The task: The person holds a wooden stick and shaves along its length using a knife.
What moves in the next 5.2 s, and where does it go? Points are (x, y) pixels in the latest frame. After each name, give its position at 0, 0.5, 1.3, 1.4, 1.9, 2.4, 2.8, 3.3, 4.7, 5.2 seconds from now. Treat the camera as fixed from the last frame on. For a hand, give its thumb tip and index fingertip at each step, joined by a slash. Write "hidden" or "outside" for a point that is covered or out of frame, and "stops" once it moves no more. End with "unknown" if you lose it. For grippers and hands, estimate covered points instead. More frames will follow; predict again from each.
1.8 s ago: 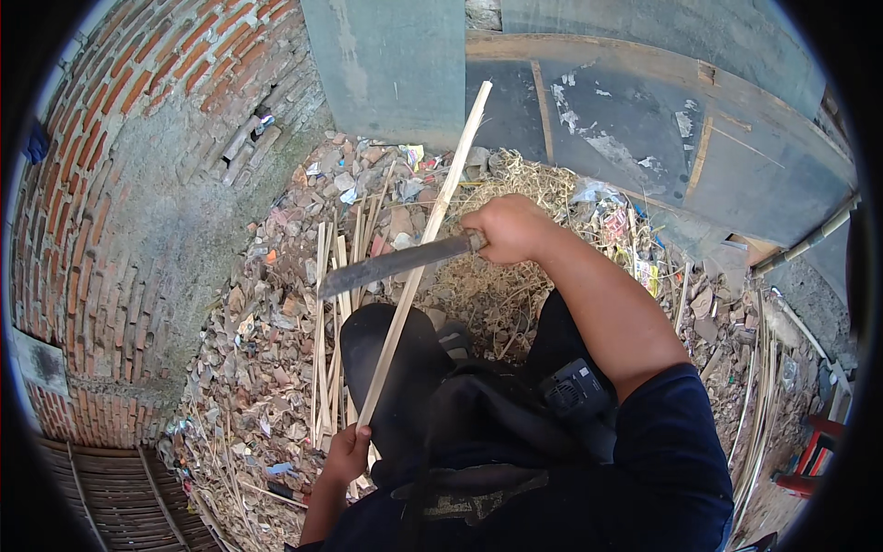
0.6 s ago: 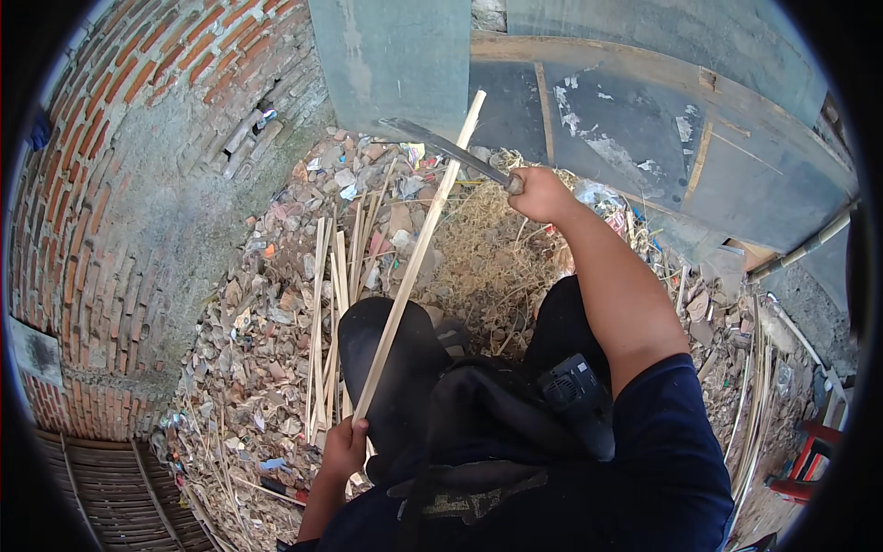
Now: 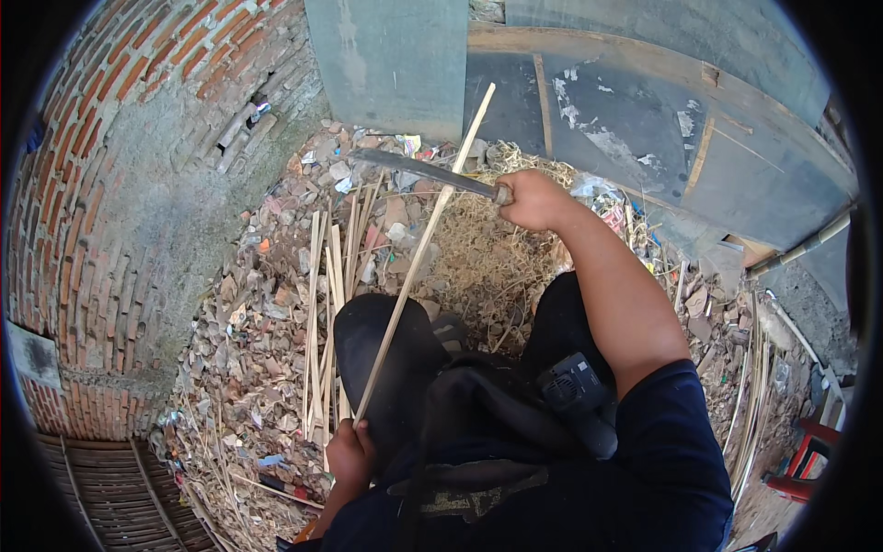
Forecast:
long knife with wooden handle: (435, 174) (450, 168) (420, 221) (410, 243) (408, 253) (420, 216) (465, 163) (465, 184) (453, 174) (414, 196)
long pale bamboo stick: (421, 251) (421, 254) (413, 249) (411, 240) (414, 246) (418, 243) (428, 253) (423, 268) (416, 268) (405, 263)
left hand: (362, 421)/(356, 433) (362, 422)/(356, 432) (353, 416)/(350, 433) (349, 410)/(347, 425) (354, 407)/(347, 413) (356, 409)/(348, 409) (353, 408)/(346, 408) (341, 417)/(330, 416) (339, 439)/(325, 439) (347, 441)/(338, 447)
right hand: (507, 216)/(500, 205) (513, 216)/(507, 205) (505, 238)/(495, 224) (494, 250)/(487, 236) (491, 252)/(483, 240) (501, 239)/(499, 228) (518, 212)/(516, 202) (531, 212)/(523, 201) (477, 223)/(476, 213) (475, 234)/(479, 219)

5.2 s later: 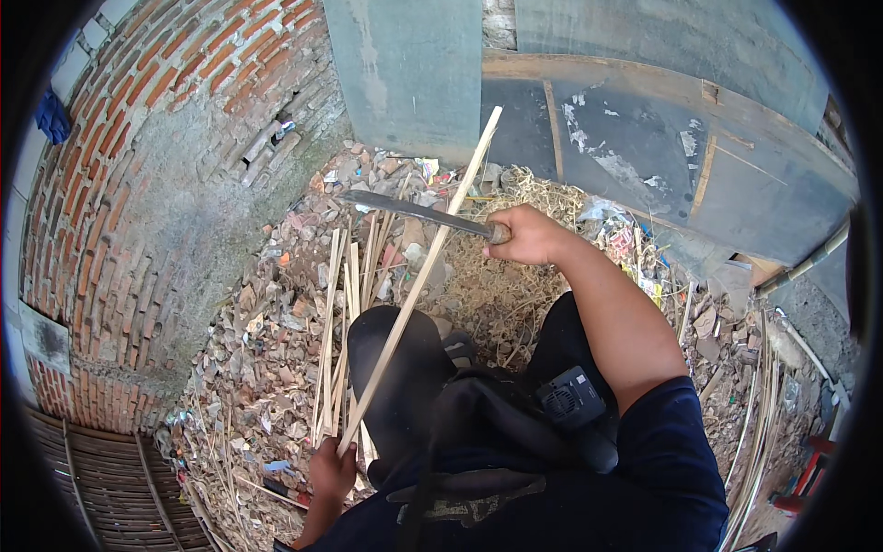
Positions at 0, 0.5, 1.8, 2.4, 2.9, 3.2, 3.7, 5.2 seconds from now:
long knife with wooden handle: (430, 215) (424, 277) (479, 178) (530, 140) (553, 118) (560, 107) (486, 139) (478, 156)
long pale bamboo stick: (421, 280) (442, 261) (450, 260) (452, 274) (422, 270) (429, 280) (385, 281) (234, 157)
left hand: (354, 446)/(345, 452) (375, 421)/(367, 433) (370, 419)/(371, 432) (360, 439)/(351, 452) (310, 434)/(301, 432) (300, 437)/(291, 435) (242, 418)/(230, 416) (468, 256)/(444, 225)
right hand: (486, 253)/(490, 239) (490, 283)/(482, 270) (517, 233)/(515, 224) (549, 203)/(551, 192) (549, 179)/(555, 171) (542, 171)/(546, 163) (538, 189)/(536, 166) (485, 227)/(484, 213)

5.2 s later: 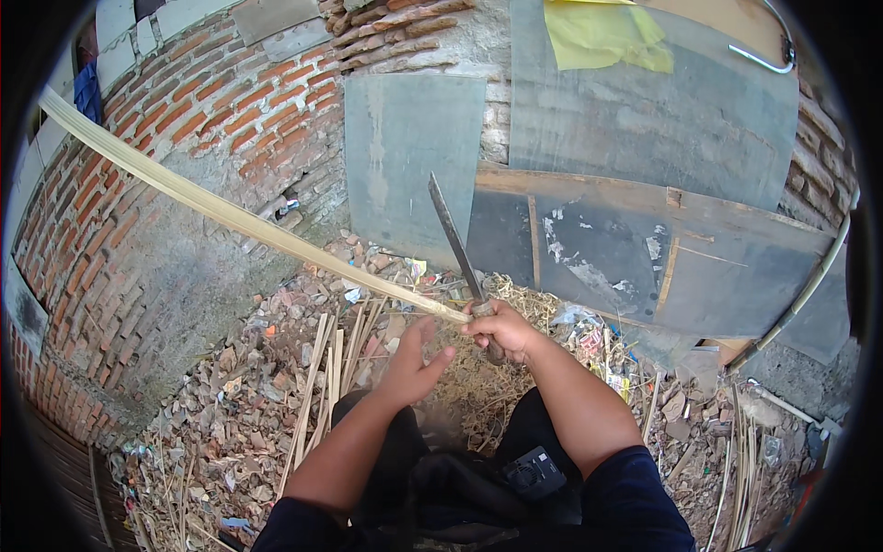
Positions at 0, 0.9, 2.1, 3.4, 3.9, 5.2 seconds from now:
long knife with wooden handle: (465, 265) (491, 250) (491, 235) (387, 351) (396, 336) (394, 344)
long pale bamboo stick: (255, 228) (220, 153) (465, 316) (441, 264) (447, 269) (449, 279)
left hand: (449, 351)/(430, 323) (288, 310)/(292, 314) (390, 454)/(383, 453) (401, 393)/(385, 386) (403, 395)/(385, 394) (380, 401)/(374, 409)
right hand: (465, 328)/(466, 315) (481, 310)/(476, 292) (474, 308)/(470, 283) (458, 369)/(452, 350) (467, 355)/(462, 340) (468, 356)/(462, 341)

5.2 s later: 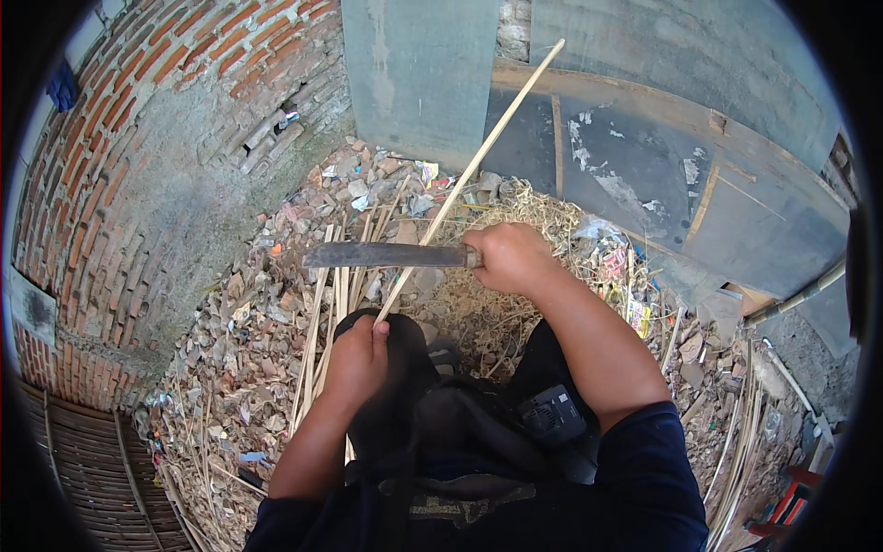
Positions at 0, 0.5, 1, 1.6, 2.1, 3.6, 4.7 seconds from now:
long knife with wooden handle: (400, 255) (392, 271) (398, 258) (412, 251) (402, 252) (414, 230) (409, 240)
long pale bamboo stick: (464, 179) (469, 182) (470, 195) (463, 201) (447, 204) (445, 206) (431, 221)
left hand: (385, 322)/(379, 331) (389, 325)/(383, 332) (390, 331)/(385, 341) (378, 342)/(373, 352) (369, 352)/(364, 362) (360, 368)/(357, 377) (353, 378)/(350, 390)
right hand: (485, 269)/(479, 252) (483, 269)/(476, 255) (479, 269)/(471, 253) (494, 260)/(485, 246) (488, 262)/(479, 248) (492, 251)/(489, 237) (477, 262)/(489, 239)

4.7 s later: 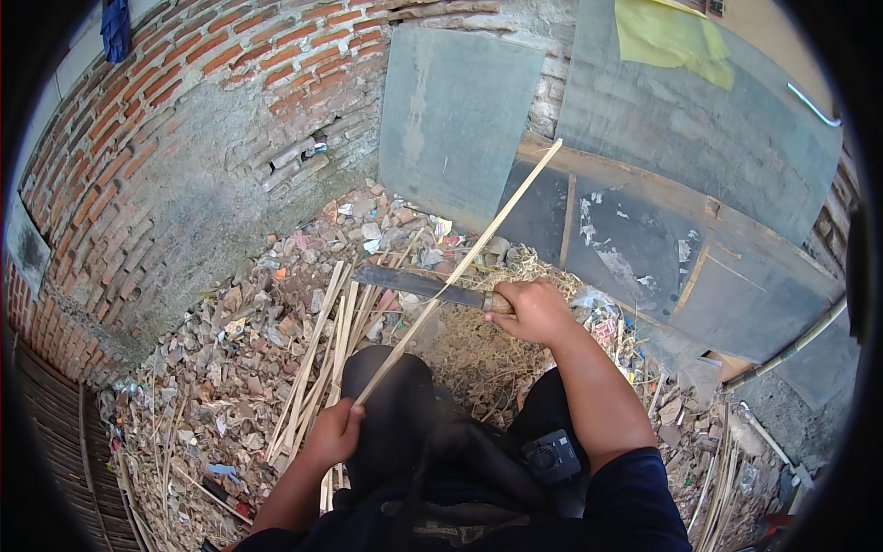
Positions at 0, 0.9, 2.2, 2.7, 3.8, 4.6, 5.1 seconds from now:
long knife with wooden handle: (435, 288) (413, 335) (448, 279) (514, 212) (452, 275) (441, 296) (442, 296)
long pale bamboo stick: (455, 275) (454, 272) (437, 284) (429, 288) (447, 307) stops
left hand: (361, 407)/(354, 419) (358, 416)/(352, 424) (333, 433)/(329, 444) (319, 440)/(316, 452) (346, 444)/(341, 452) stops
right hand: (493, 316)/(505, 298) (474, 341)/(495, 317) (495, 309)/(522, 292) (532, 264)/(555, 265) (492, 313)/(514, 306) (483, 326)/(507, 315) (488, 320)/(512, 308)

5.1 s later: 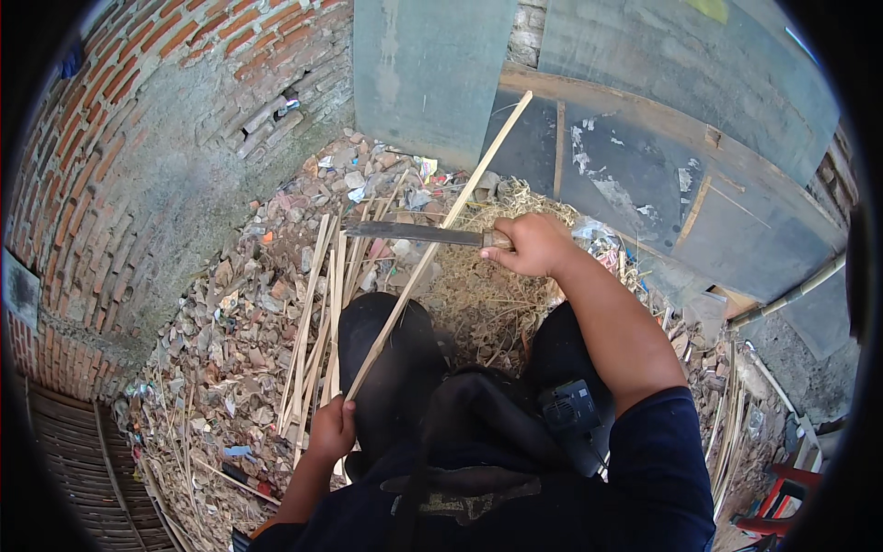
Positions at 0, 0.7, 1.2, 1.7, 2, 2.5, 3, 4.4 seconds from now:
long knife with wooden handle: (430, 235) (410, 273) (411, 277) (418, 264) (458, 203) (441, 219) (433, 234) (448, 211)
long pale bamboo stick: (433, 246) (437, 241) (439, 240) (441, 239) (442, 242) (436, 254) (428, 247) (424, 266)
left hand: (351, 401)/(346, 414) (351, 400)/(346, 412) (352, 398)/(344, 409) (352, 397)/(345, 408) (350, 395)/(344, 407) (340, 412)/(337, 423) (342, 414)/(340, 427) (322, 426)/(321, 435)
right hand: (483, 255)/(508, 241) (472, 279)/(492, 258) (470, 283)/(491, 261) (476, 277)/(496, 255) (502, 241)/(525, 228) (490, 255)/(511, 238) (488, 264)/(505, 244) (502, 235)/(528, 222)

